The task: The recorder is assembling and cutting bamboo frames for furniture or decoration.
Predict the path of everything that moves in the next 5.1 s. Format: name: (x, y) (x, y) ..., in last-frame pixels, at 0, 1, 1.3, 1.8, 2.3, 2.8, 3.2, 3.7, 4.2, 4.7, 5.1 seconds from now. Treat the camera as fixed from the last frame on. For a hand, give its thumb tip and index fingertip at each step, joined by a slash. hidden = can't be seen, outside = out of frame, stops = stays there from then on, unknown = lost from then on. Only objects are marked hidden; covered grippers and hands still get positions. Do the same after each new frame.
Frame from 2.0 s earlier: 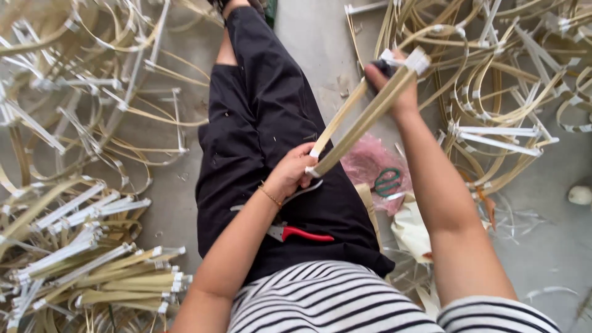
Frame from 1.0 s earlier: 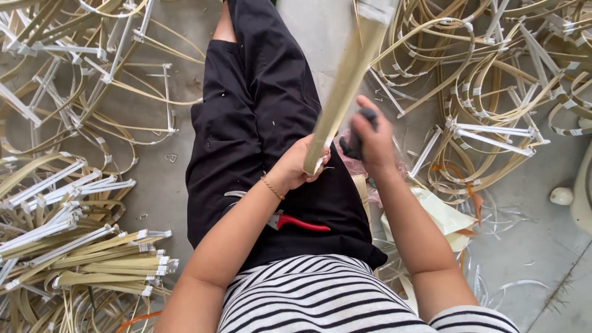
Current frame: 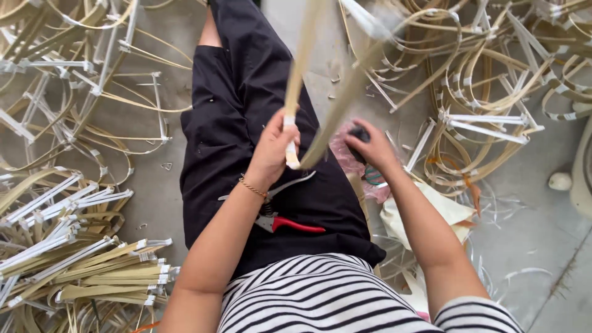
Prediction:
red-handled pruning shears: (272, 215) (272, 215) (272, 215) (272, 215) (272, 215) (272, 215) (272, 215) (272, 215) (272, 215) (285, 201) (327, 180)
dark gray cloth: (357, 142) hidden hidden hidden (370, 157) stops
U-shaped bamboo frame with white crossbar: (328, 79) (331, 150) (297, 160) (271, 188) (215, 216) (162, 227) (174, 229) (178, 230) (178, 218) (181, 234) (165, 286)
left hand: (298, 131)/(301, 111) (254, 231)/(236, 213) (239, 227)/(224, 201) (195, 167)/(189, 152) (153, 154)/(170, 143) (177, 199)/(174, 170) (215, 213)/(222, 211) (217, 222)/(222, 213) (220, 202)/(217, 196) (127, 161)/(117, 131) (193, 203)/(208, 185)
right hand: (342, 144)/(353, 121) (346, 156)/(331, 147) (351, 162)/(333, 146) (320, 221)/(314, 190) (275, 264)/(254, 239) (322, 179)/(309, 170) (244, 193)/(251, 208) (242, 201)/(266, 205) (247, 185)/(257, 194) (307, 226)/(297, 182) (336, 219)/(321, 199)

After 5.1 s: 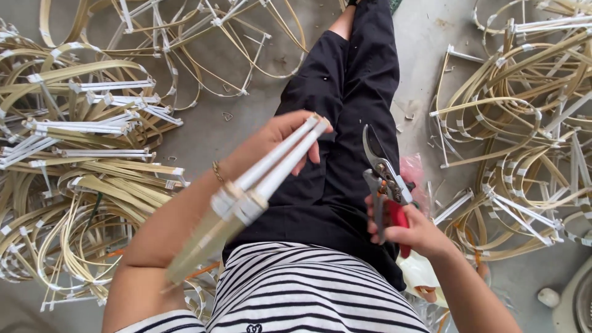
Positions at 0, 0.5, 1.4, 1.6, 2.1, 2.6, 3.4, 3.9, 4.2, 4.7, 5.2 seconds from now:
red-handled pruning shears: (387, 190) (368, 198) (330, 193) (347, 192) stops
U-shaped bamboo frame with white crossbar: (245, 199) (287, 248) outside hidden hidden hidden hidden hidden hidden hidden hidden
U-shaped bamboo frame with white crossbar: hidden hidden hidden hidden hidden (419, 114) (400, 118) (384, 128) (411, 153) (420, 155) (432, 140)
left hand: (310, 140)/(328, 133) (327, 169)/(340, 164) (184, 14)/outside (304, 99)/(296, 64) (335, 126)/(335, 99) (347, 100)/(348, 99) (338, 115)/(345, 107) (335, 90)/(336, 73) (369, 171)/(382, 131) (376, 155)/(383, 128) (390, 182)/(395, 175)
right hand: (387, 224)/(373, 203) (372, 239)/(363, 183) (353, 209)/(361, 173) (437, 154)/(447, 142) (463, 167)/(474, 174) (439, 158)/(442, 150) (386, 191)/(406, 157) (390, 186)/(405, 156) (419, 168)/(424, 145) (424, 165)/(422, 141) (458, 176)/(459, 168)

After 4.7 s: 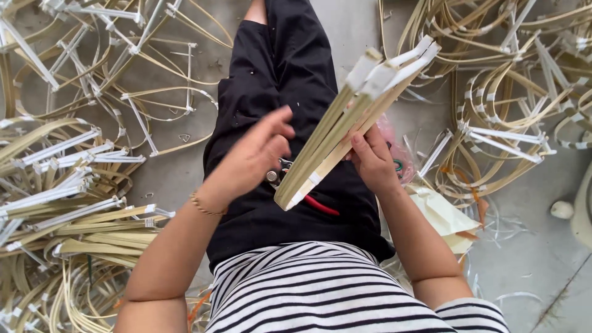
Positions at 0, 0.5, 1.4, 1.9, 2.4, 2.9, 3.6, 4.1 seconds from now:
dark gray cloth: (380, 157) (380, 157) (411, 130) (303, 101) (333, 26) (284, 127) (298, 87) (270, 110)
U-shaped bamboo frame with white crossbar: (352, 125) (362, 104) (367, 102) (349, 86) (329, 88) (325, 85) (300, 60) (340, 71)
left hand: (289, 147)/(293, 115) (331, 161)/(339, 151) (324, 144)/(338, 128) (294, 149)/(305, 135) (283, 158)/(295, 141) (286, 139)/(288, 129) (296, 159)/(313, 149) (280, 154)/(291, 133)
right hand: (357, 134)/(351, 110) (414, 126)/(415, 117) (431, 135)/(416, 133) (325, 100)/(326, 87) (335, 91)/(321, 81) (314, 144)/(299, 124) (308, 96)/(298, 80) (311, 135)/(293, 113)

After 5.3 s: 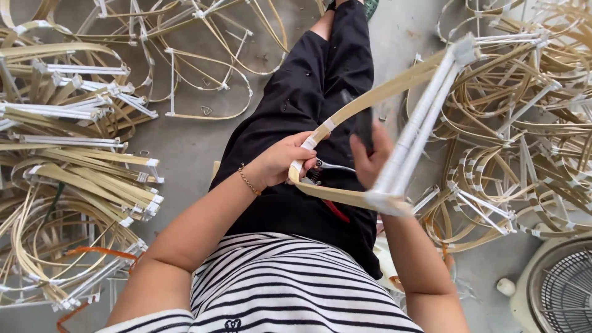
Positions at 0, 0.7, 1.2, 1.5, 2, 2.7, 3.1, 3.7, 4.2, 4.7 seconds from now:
dark gray cloth: (363, 125) (392, 114) (347, 136) (330, 133) (400, 172) stops
U-shaped bamboo frame with white crossbar: (379, 139) (351, 115) (309, 153) (318, 148) (344, 104) (352, 93) hidden hidden hidden hidden
U-shaped bamboo frame with white crossbar: hidden hidden hidden hidden hidden hidden hidden (484, 94) (463, 95) (479, 103)
U-shaped bamboo frame with white crossbar: hidden hidden hidden hidden hidden hidden hidden hidden (458, 51) (448, 22)
left hand: (315, 153)/(329, 137) (316, 148)/(329, 132) (317, 149)/(329, 139) (325, 151)/(337, 139) (318, 125)/(322, 112) (289, 122)/(293, 119) (302, 108)/(292, 69) (314, 106)/(310, 82) (314, 107)/(309, 87) (314, 103)/(310, 81)
right hand: (355, 131)/(359, 120) (368, 127)/(370, 113) (357, 136)/(361, 130) (336, 147)/(334, 132) (392, 173)/(410, 161) (399, 143)/(398, 122) (400, 140)/(403, 127) (470, 91)/(478, 91) (395, 108)/(395, 108) (503, 120)/(482, 126)

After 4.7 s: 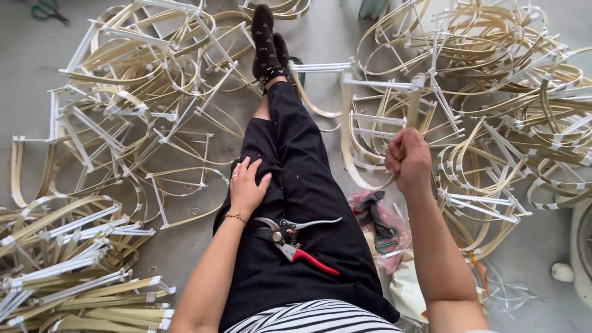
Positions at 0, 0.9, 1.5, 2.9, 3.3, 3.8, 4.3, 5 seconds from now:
red-handled pruning shears: (290, 243) (290, 243) (290, 243) (290, 243) (290, 243) (290, 243) (290, 243) (335, 219)
U-shaped bamboo frame with white crossbar: (384, 130) (295, 184) (303, 194) (242, 251) (247, 254) (248, 255) (234, 222) (240, 305)
U-shaped bamboo frame with white crossbar: (379, 143) (347, 154) stops
left hand: (267, 174)/(257, 158) (262, 168)/(269, 158) (269, 222)/(258, 204) (290, 266)/(288, 252) (297, 275)/(293, 262) (296, 268)/(294, 256) (253, 197)/(256, 177) (268, 214)/(280, 219)
right hand: (408, 135)/(396, 146) (340, 232)/(329, 235) (336, 179)/(332, 170) (311, 249)/(318, 264) (311, 266)/(329, 281) (306, 262)/(327, 277) (313, 250)/(311, 201) (348, 264)/(328, 236)

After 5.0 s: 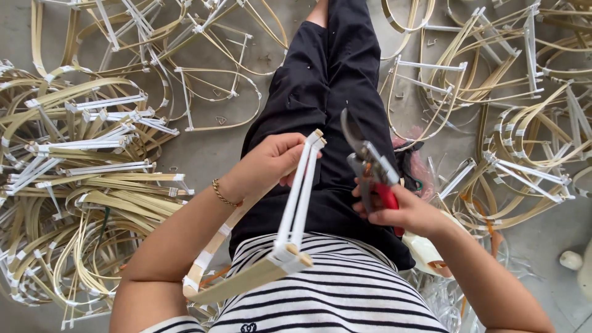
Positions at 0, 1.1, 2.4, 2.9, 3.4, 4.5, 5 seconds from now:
red-handled pruning shears: (375, 171) (347, 160) (362, 178) (347, 181) (344, 184) (342, 159) (327, 188)
U-shaped bamboo frame with white crossbar: (259, 231) (261, 225) (270, 235) (274, 233) (276, 229) (289, 181) (408, 104)
left hand: (306, 147)/(317, 157) (303, 151)/(314, 149) (312, 150)/(303, 164) (311, 152)/(300, 165) (310, 150)/(307, 163) (287, 106)/(301, 109) (324, 110)/(325, 87)
right hand: (374, 220)/(359, 187) (349, 183)/(350, 165) (368, 200)/(369, 170) (362, 205)/(359, 171) (357, 209)/(352, 175) (352, 192)/(353, 152) (388, 181)/(385, 177)

